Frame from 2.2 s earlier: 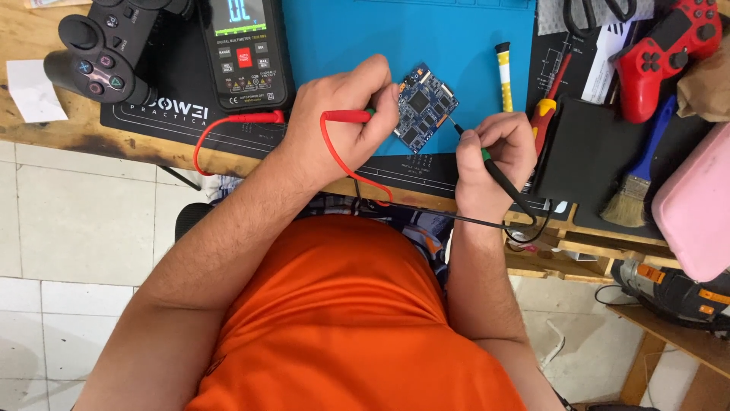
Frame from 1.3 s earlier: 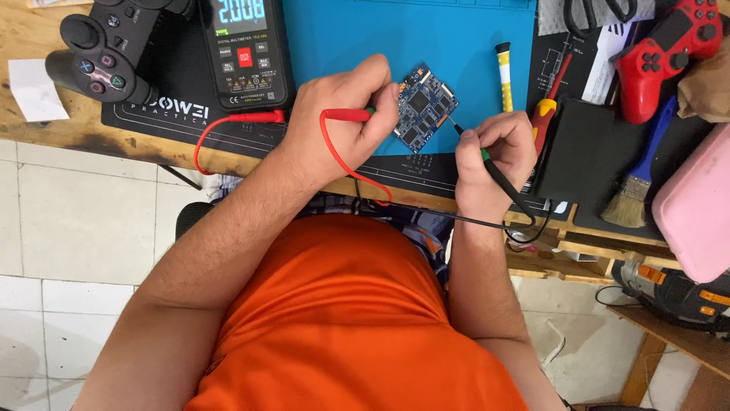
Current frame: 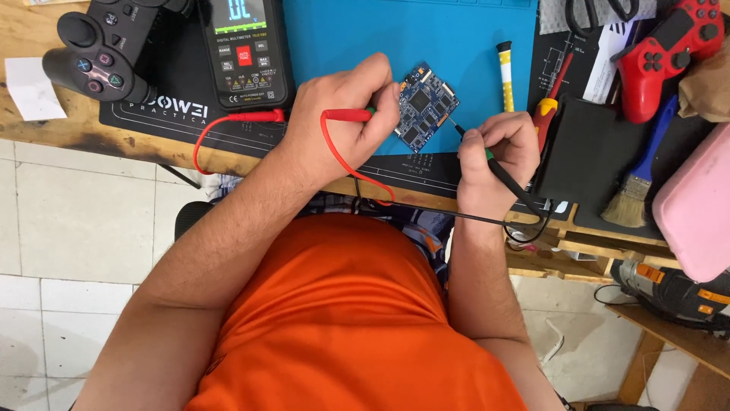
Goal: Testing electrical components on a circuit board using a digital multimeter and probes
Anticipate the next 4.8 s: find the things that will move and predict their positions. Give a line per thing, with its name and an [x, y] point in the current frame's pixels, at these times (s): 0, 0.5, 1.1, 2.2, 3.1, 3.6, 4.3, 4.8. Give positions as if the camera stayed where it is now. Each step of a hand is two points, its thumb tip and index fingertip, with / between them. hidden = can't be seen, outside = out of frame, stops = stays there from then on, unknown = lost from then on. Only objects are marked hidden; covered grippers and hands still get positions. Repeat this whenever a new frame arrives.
black multimeter probe with green grip: [490, 160] [489, 159] [488, 160] [454, 167] [439, 170] stops
right hand: [472, 127]/[486, 146] [471, 128]/[484, 146] [471, 128]/[484, 146] [427, 144]/[443, 155] [412, 152]/[428, 159] stops

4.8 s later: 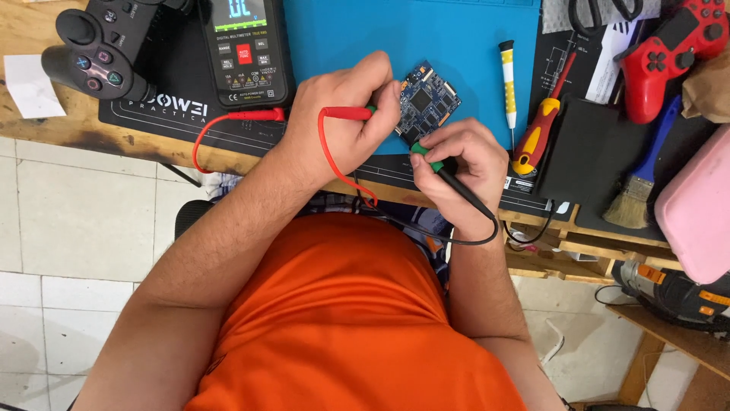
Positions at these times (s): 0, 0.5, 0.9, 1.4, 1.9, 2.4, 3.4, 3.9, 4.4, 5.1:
black multimeter probe with green grip: [439, 169] [441, 170] [441, 170] [439, 168] [445, 170] [452, 159] [446, 160] stops
right hand: [412, 150]/[428, 161] [416, 150]/[430, 162] [418, 149]/[432, 161] [414, 149]/[429, 159] [420, 149]/[435, 160] [429, 140]/[442, 146] stops

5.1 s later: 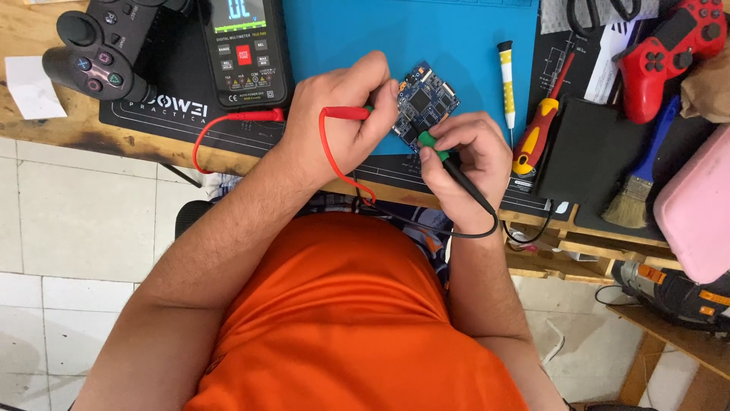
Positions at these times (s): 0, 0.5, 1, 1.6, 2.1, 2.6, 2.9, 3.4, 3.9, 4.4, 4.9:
red multimeter probe with green grip: [359, 113] [360, 113] [360, 114] [355, 118] [365, 141] [364, 140] [365, 141] [369, 148] stops
black multimeter probe with green grip: [445, 160] [444, 160] [448, 158] [465, 158] [451, 185] [454, 193] [450, 193] [435, 171] [432, 175] [430, 177] [432, 171]
left hand: [390, 83]/[369, 102] [392, 84]/[370, 103] [391, 83]/[368, 102] [388, 87]/[383, 100] [412, 119]/[432, 126] [419, 120]/[426, 130] [416, 116]/[423, 132] [426, 117]/[426, 126] [423, 119]/[428, 135] [425, 129]/[437, 137] [425, 129]/[438, 135]
right hand: [424, 143]/[438, 149] [424, 142]/[437, 150] [425, 140]/[440, 148] [449, 150]/[468, 154] [430, 178]/[456, 189] [434, 190]/[462, 193] [423, 190]/[455, 186] [424, 179]/[440, 151] [445, 169]/[415, 164] [445, 164]/[410, 164] [429, 179]/[432, 156]

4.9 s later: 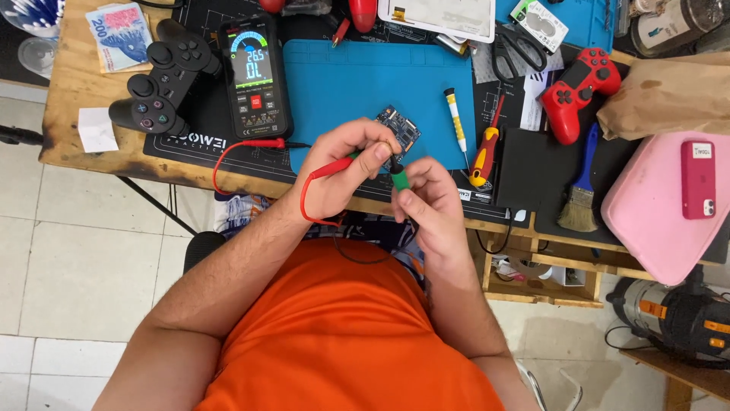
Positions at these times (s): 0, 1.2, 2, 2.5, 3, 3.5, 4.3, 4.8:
red multimeter probe with green grip: [347, 162] [320, 155] [333, 155] stops
black multimeter probe with green grip: [403, 188] [426, 158] [417, 172] stops
left hand: [387, 145]/[398, 151] [339, 132]/[356, 140] [364, 131]/[346, 152] stops
right hand: [400, 193]/[402, 177] [435, 161]/[435, 146] [395, 160]/[410, 162] stops

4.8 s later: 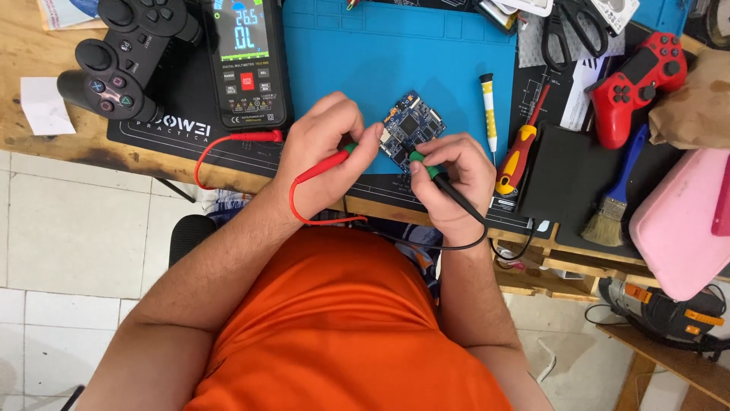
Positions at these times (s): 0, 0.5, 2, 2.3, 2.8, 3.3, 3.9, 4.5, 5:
black multimeter probe with green grip: [435, 174] [434, 174] [453, 162] stops
right hand: [416, 157]/[429, 163] [415, 157]/[427, 163] [438, 143]/[453, 150] [439, 141]/[452, 148] stops

